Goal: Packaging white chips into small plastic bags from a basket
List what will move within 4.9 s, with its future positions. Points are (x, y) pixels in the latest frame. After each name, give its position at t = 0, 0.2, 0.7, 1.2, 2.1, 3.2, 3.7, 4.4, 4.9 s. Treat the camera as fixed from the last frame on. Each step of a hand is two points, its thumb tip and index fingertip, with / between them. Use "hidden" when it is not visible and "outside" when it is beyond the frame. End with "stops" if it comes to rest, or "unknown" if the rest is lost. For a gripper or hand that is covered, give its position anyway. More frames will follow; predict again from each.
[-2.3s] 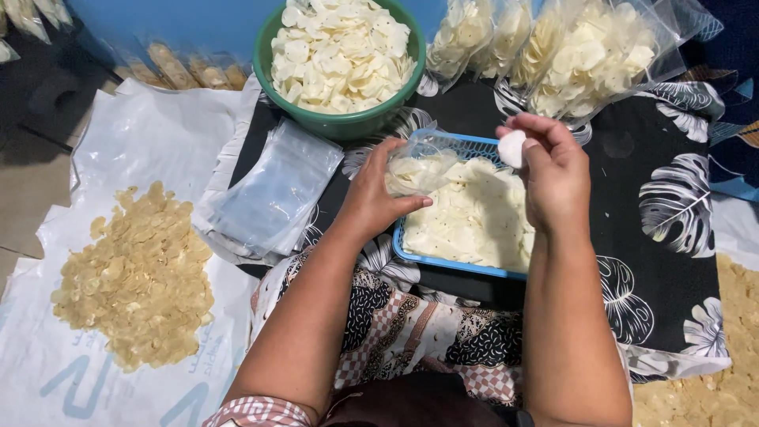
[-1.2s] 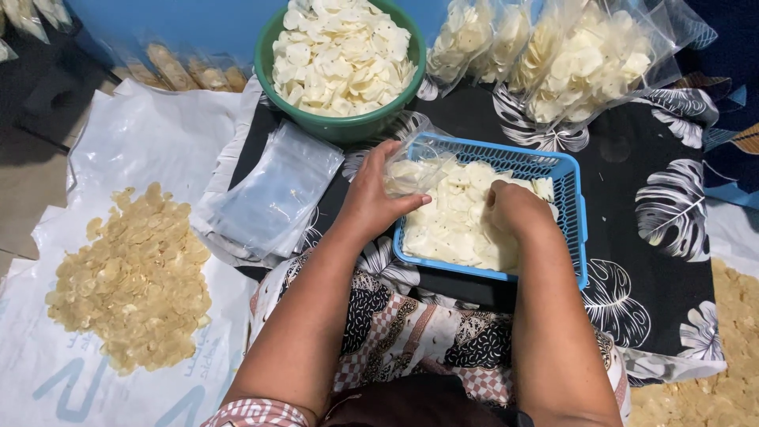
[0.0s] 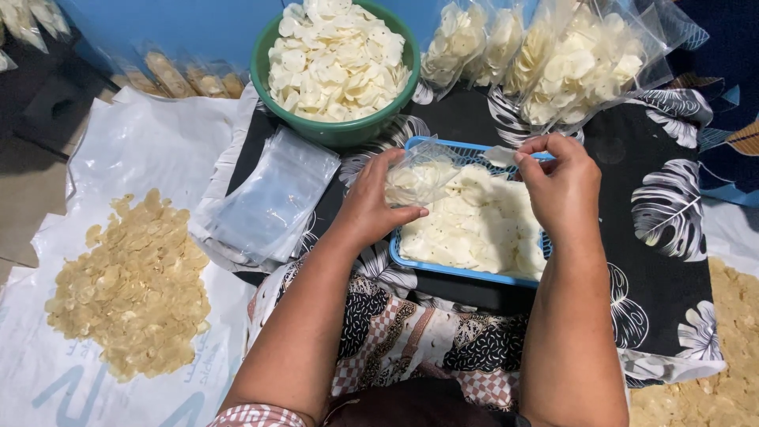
round white chip: (499, 155) (481, 152) hidden hidden hidden hidden hidden hidden hidden
round white chip: hidden hidden hidden (477, 193) (455, 150) hidden hidden hidden hidden
right hand: (522, 162)/(522, 156) (501, 158)/(500, 153) (496, 198)/(490, 183) (487, 202)/(483, 197) (480, 162)/(470, 153) (492, 194)/(488, 197) (515, 199)/(510, 194) (483, 208)/(483, 201) (519, 162)/(519, 147)

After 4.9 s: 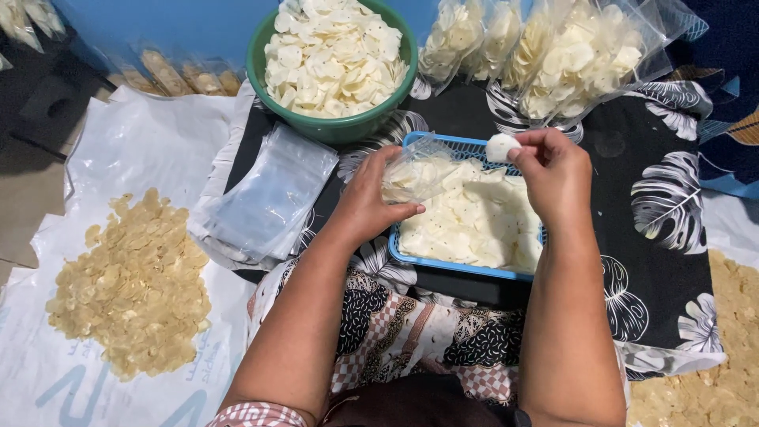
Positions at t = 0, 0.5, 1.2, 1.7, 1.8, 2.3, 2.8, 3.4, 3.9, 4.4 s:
small clear plastic bag of chips: (414, 173) (417, 177) (416, 176) (402, 162) (402, 163) (410, 170) (404, 165) (399, 161) (388, 153) (389, 155)
round white chip: (502, 148) (484, 149) hidden hidden hidden hidden hidden hidden hidden hidden
left hand: (419, 213)/(400, 151) (418, 218)/(404, 153) (421, 217)/(405, 152) (418, 198)/(385, 139) (418, 199)/(385, 140) (420, 211)/(396, 148) (418, 203)/(389, 142) (420, 200)/(385, 135) (412, 181)/(370, 136) (410, 184)/(368, 138)
right hand: (517, 157)/(516, 141) (501, 146)/(503, 136) (473, 178)/(452, 158) (481, 204)/(470, 190) (482, 203)/(475, 190) (499, 154)/(495, 144) (492, 151)/(479, 134) (469, 151)/(428, 131) (554, 199)/(551, 202) (515, 197)/(526, 179)

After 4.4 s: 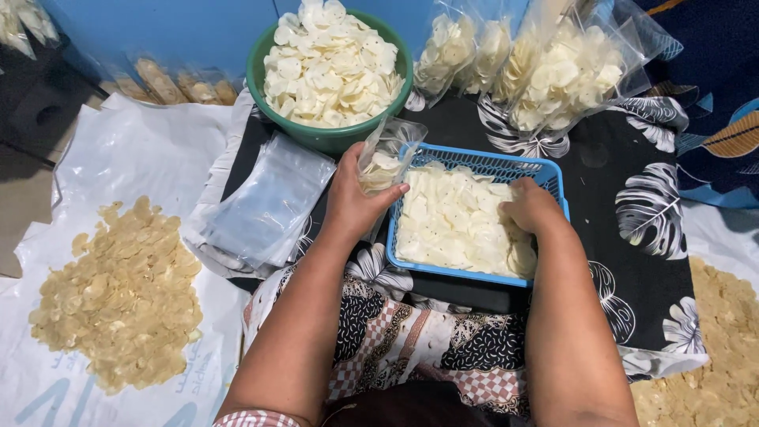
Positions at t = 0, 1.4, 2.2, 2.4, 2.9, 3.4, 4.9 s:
small clear plastic bag of chips: (385, 163) (405, 178) (401, 174) (399, 170) (405, 177) (408, 180) (413, 187)
round white chip: hidden hidden hidden hidden (487, 203) (492, 176) hidden
left hand: (407, 191)/(365, 147) (418, 215)/(393, 153) (416, 206)/(389, 148) (413, 200)/(383, 148) (418, 211)/(390, 154) (417, 216)/(396, 157) (415, 225)/(408, 162)
right hand: (506, 204)/(516, 187) (485, 174)/(481, 170) (507, 182)/(498, 173) (499, 218)/(490, 209) (503, 201)/(498, 200) (511, 179)/(507, 174) (439, 202)/(422, 198)

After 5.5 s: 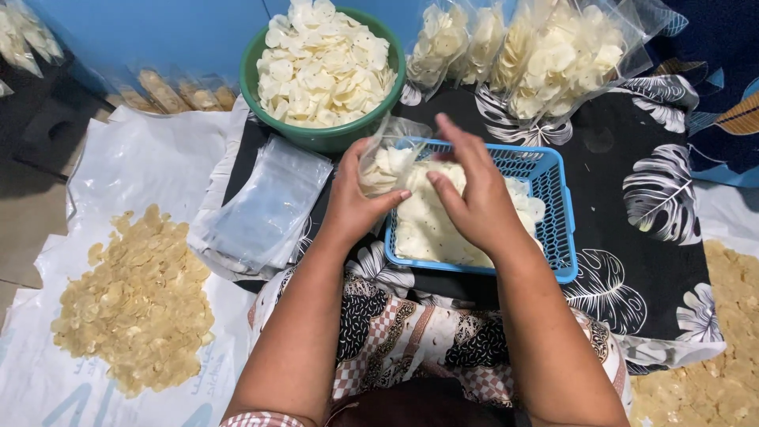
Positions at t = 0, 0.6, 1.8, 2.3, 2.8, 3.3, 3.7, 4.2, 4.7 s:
small clear plastic bag of chips: (387, 164) (370, 161) (372, 174) (325, 163) (352, 196) (368, 174) (343, 171) (356, 169) (382, 166)
left hand: (410, 197)/(372, 142) (405, 185)/(335, 120) (398, 196)/(352, 143) (314, 151)/(264, 121) (306, 190)/(327, 118) (391, 208)/(353, 127) (366, 172)/(326, 135) (381, 176)/(342, 134) (406, 195)/(371, 145)
right hand: (433, 178)/(439, 118) (448, 160)/(473, 105) (451, 168)/(438, 157) (401, 221)/(397, 198) (380, 244)/(374, 179) (380, 235)/(394, 173) (433, 210)/(435, 190) (444, 223)/(434, 226) (449, 121)/(454, 109)

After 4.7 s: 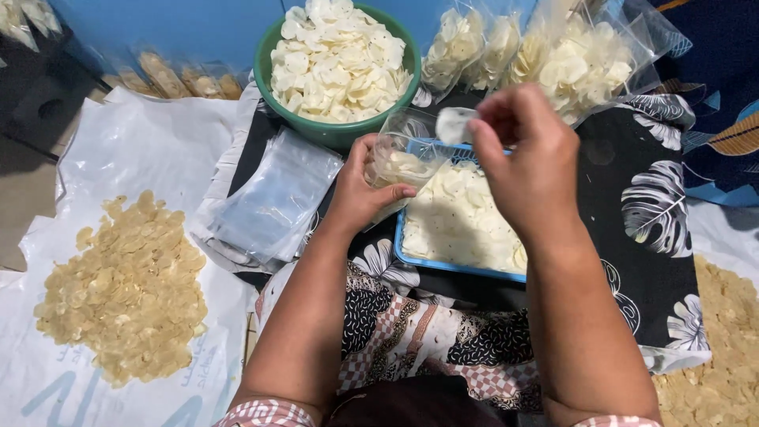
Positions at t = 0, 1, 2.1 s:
small clear plastic bag of chips: (400, 164) (383, 176) (376, 191)
left hand: (422, 193)/(390, 142) (406, 202)/(383, 132) (383, 168)/(381, 132)
right hand: (477, 123)/(484, 111) (401, 172)/(397, 178) (442, 231)/(438, 225)

